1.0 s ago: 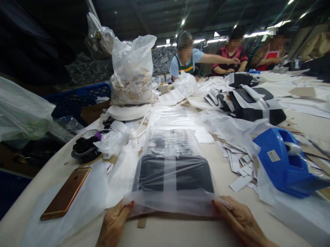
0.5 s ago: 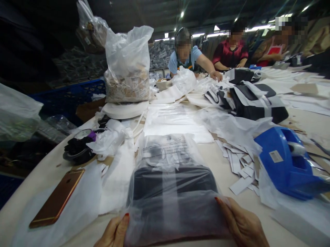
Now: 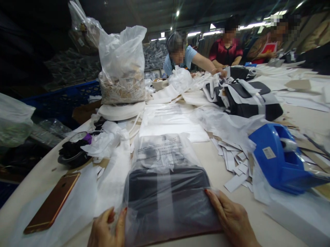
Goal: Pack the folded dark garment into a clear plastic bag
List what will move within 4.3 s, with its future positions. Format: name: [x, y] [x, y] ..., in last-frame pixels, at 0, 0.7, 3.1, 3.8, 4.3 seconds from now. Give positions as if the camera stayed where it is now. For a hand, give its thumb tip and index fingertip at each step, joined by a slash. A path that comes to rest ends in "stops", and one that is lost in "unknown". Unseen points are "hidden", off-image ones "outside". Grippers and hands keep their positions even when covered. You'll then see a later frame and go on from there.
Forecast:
clear plastic bag with folded dark garment: [166, 187] [167, 187] [161, 174] [162, 186] [163, 185]
right hand: [213, 200]/[203, 191] [212, 196]/[206, 196] outside [204, 188]/[207, 193] [200, 191]/[207, 193]

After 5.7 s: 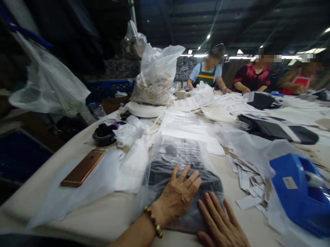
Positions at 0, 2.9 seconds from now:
left hand: [192, 191]/[199, 182] [140, 187]/[137, 197]
right hand: [199, 228]/[199, 205] [154, 189]/[157, 193]

